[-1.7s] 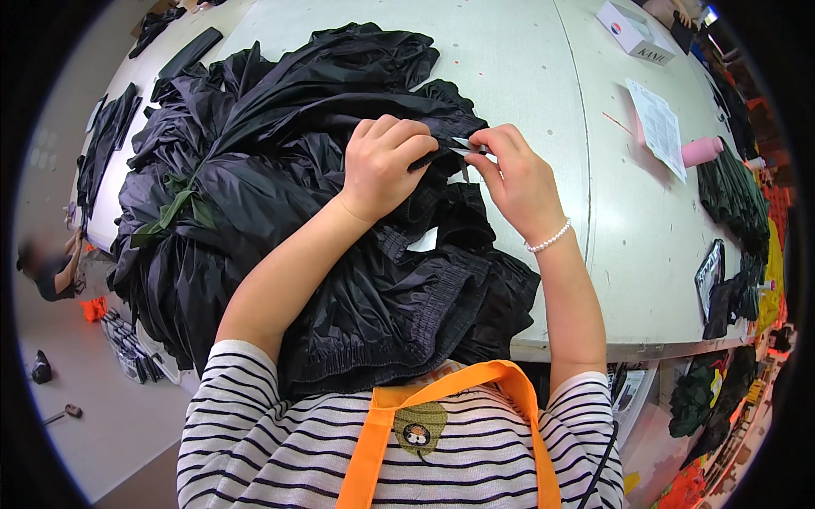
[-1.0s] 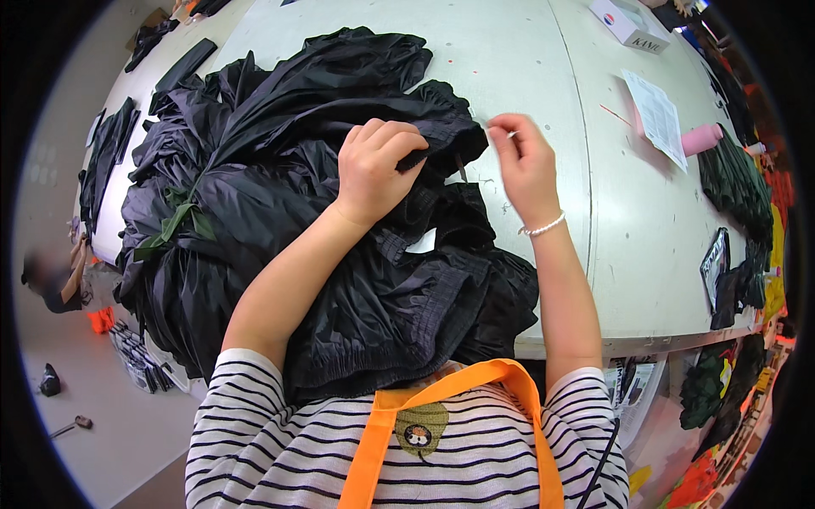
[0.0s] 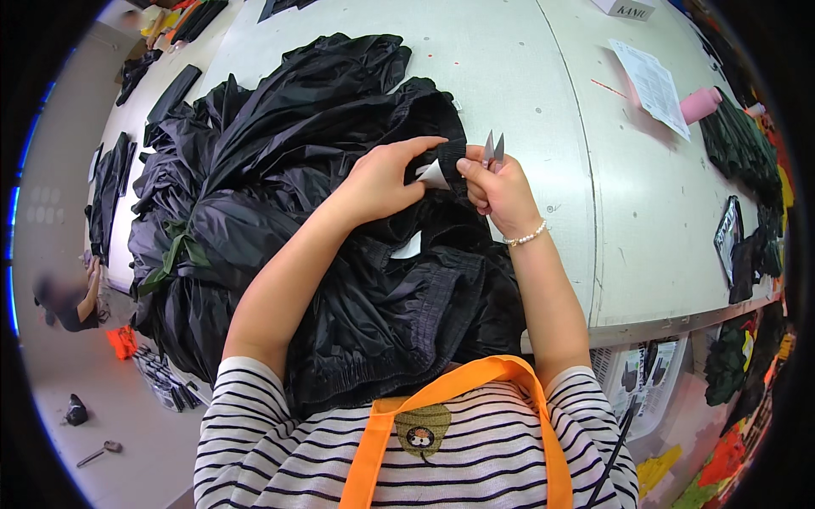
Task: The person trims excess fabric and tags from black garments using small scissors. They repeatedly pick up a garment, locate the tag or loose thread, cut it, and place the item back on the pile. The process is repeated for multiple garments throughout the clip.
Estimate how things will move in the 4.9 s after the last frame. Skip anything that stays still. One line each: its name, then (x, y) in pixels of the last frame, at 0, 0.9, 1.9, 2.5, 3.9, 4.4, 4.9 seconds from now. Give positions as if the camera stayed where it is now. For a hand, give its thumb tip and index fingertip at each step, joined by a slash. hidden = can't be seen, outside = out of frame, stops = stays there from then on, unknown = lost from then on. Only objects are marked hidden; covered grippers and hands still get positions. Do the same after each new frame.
small metal thread snips: (493, 155) (471, 143) (454, 163) (465, 165) (454, 170) (451, 170) (457, 159)
black garment with elastic waistband: (420, 172) (408, 167) (413, 202) (416, 202) (415, 200) stops
left hand: (420, 177)/(441, 142) (411, 141)/(404, 124) (429, 182)/(439, 165) (427, 183)/(438, 169) (429, 176)/(438, 161) (431, 177)/(439, 164) (428, 178)/(443, 152)
right hand: (459, 165)/(454, 160) (440, 148)/(440, 142) (440, 167)/(446, 161) (454, 158)/(458, 154) (444, 177)/(450, 164) (440, 177)/(445, 165) (435, 172)/(443, 164)

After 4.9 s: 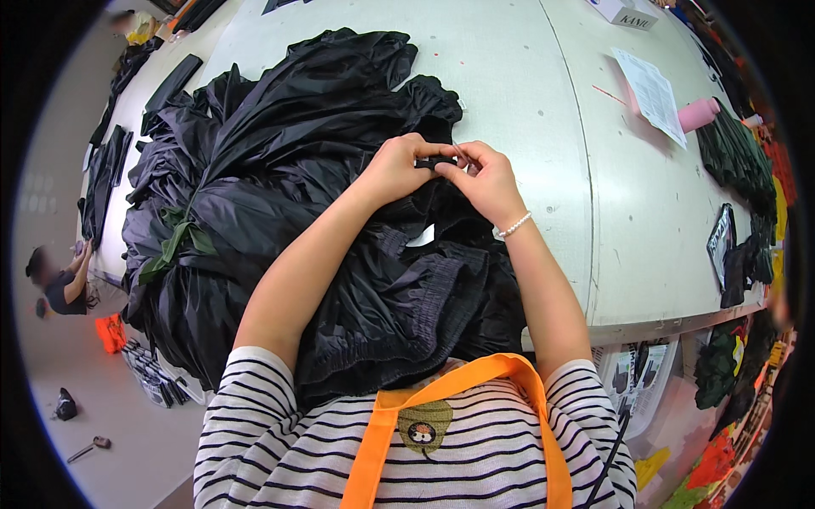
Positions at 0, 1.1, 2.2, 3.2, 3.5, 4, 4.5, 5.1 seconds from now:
small metal thread snips: (463, 157) (474, 169) (466, 151) (498, 142) (514, 143) (494, 161) (488, 163) (482, 158)
black garment with elastic waistband: (423, 191) (423, 192) (426, 169) (444, 176) (436, 166) (433, 183) (427, 199) (426, 199)
left hand: (433, 174)/(449, 149) (435, 171)/(445, 147) (426, 147)/(430, 98) (453, 177)/(438, 171) (431, 149)/(413, 122) (440, 164)/(439, 139) (442, 172)/(440, 154) (441, 174)/(446, 162)
right hand: (442, 168)/(450, 161) (466, 172)/(477, 161) (440, 151)/(446, 150) (462, 144)/(466, 131) (477, 141)/(481, 129) (462, 159)/(465, 131) (457, 167)/(461, 158) (469, 153)/(469, 159)

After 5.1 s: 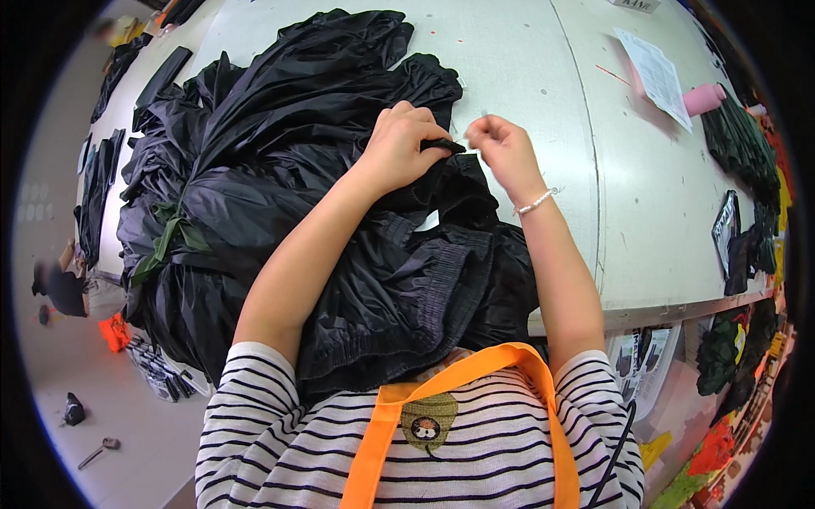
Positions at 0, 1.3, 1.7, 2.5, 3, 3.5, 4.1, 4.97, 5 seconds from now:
small metal thread snips: (484, 137) (492, 145) hidden hidden hidden (517, 221) (522, 150) (551, 142) (548, 141)
black garment with elastic waistband: (427, 182) (428, 179) (384, 177) (410, 244) (409, 249) (435, 216) stops
black garment with elastic waistband: (423, 81) (423, 81) (423, 81) (407, 110) (448, 128) (482, 170) (484, 163) (488, 142) (489, 142)
left hand: (442, 155)/(446, 142) (438, 154)/(442, 144) (400, 258)/(407, 240) (435, 222)/(419, 214) (432, 210)/(412, 204) (483, 162)/(465, 136) (475, 164)/(471, 139) (460, 146)/(477, 110) (461, 146)/(477, 111)
right hand: (471, 133)/(470, 139) (463, 143)/(469, 132) (388, 222)/(374, 188) (440, 89)/(460, 84) (500, 177)/(510, 168) (497, 218)/(511, 207) (515, 155)/(523, 149) (523, 131)/(530, 117) (518, 133)/(525, 121)

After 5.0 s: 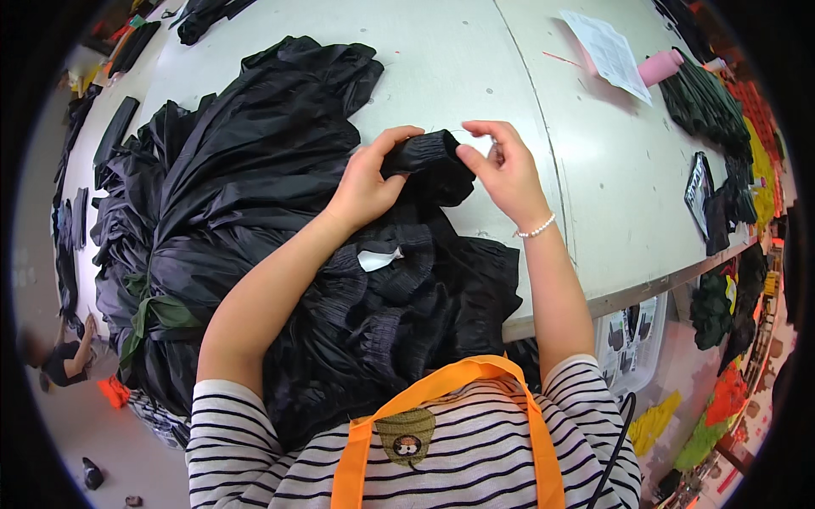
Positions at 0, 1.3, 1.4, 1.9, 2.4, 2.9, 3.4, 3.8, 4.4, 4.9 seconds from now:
small metal thread snips: (497, 150) (468, 138) (455, 151) (474, 150) (430, 152) (449, 135) (466, 121) (439, 133) (431, 127) (465, 143)
black garment with elastic waistband: (429, 172) (407, 164) (409, 162) (414, 162) (410, 167) (405, 146) (404, 143) (400, 160) (391, 169) (394, 165)
left hand: (406, 172)/(417, 133) (387, 171)/(408, 150) (389, 169)/(408, 148) (399, 149)/(411, 147) (398, 147)/(410, 146) (370, 136)/(387, 129) (372, 142)/(371, 111) (401, 155)/(386, 141) (378, 161)/(396, 158) (378, 142)/(396, 138)
right hand: (463, 148)/(469, 133) (432, 127)/(435, 124) (429, 140)/(430, 133) (454, 140)/(450, 141) (426, 156)/(437, 149) (485, 135)/(480, 132) (435, 126)/(442, 116) (407, 137)/(418, 116) (407, 128)/(394, 111) (439, 137)/(441, 130)

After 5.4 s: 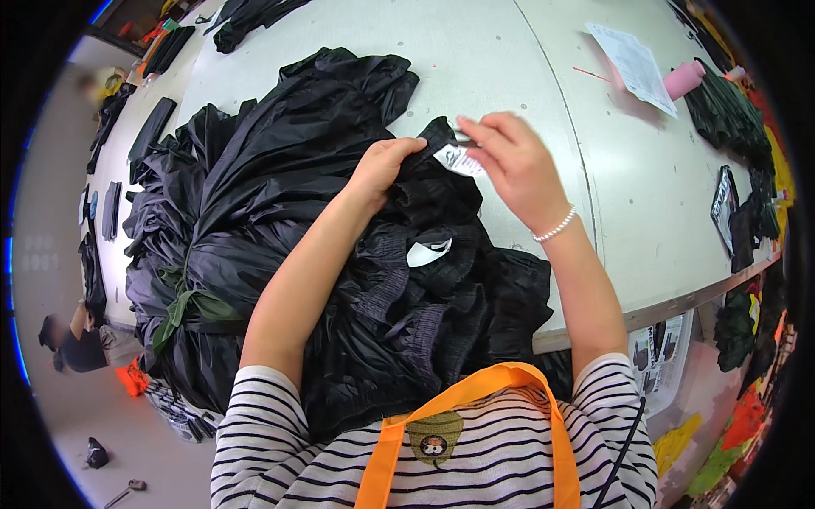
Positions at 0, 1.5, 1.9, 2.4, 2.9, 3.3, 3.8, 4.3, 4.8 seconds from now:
small metal thread snips: (469, 143) (438, 156) (434, 158) (439, 158) (473, 143) (471, 143) (472, 156) (472, 147) (474, 144)
left hand: (420, 143)/(430, 157) (417, 144)/(429, 154) (416, 144)/(426, 154) (416, 146)/(426, 155) (431, 170)/(437, 156) (436, 169)/(437, 158) (430, 166)/(428, 152) stops
right hand: (476, 155)/(470, 125) (448, 166)/(442, 147) (444, 169)/(439, 153) (447, 162)/(446, 150) (439, 151)/(445, 143) (449, 154)/(442, 143) (446, 148)/(448, 148) stops

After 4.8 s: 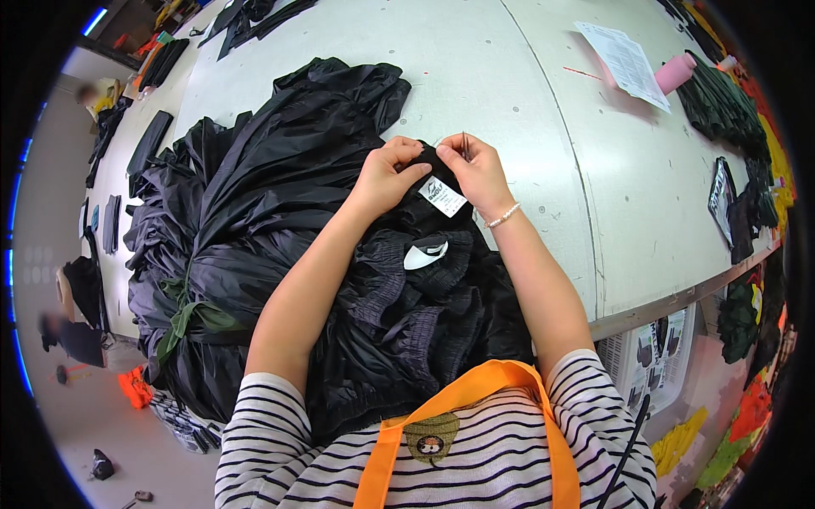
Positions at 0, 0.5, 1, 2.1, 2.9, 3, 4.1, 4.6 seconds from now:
black garment with elastic waistband: (424, 191) (423, 188) (423, 189) (424, 187) (422, 187) (421, 187) (426, 186) (443, 181)
left hand: (426, 170)/(426, 159) (415, 159)/(419, 146) (421, 162)/(422, 153) (419, 161)/(424, 151) (418, 157)/(424, 150) (417, 155)/(424, 150) (417, 151)/(425, 147) (430, 164)/(433, 140)
right hand: (440, 148)/(440, 151) (443, 158)/(445, 151) (435, 156)/(437, 149) (448, 137)/(451, 142) (444, 156)/(450, 145) (440, 156)/(446, 143) (441, 149)/(445, 145) (452, 158)/(458, 166)

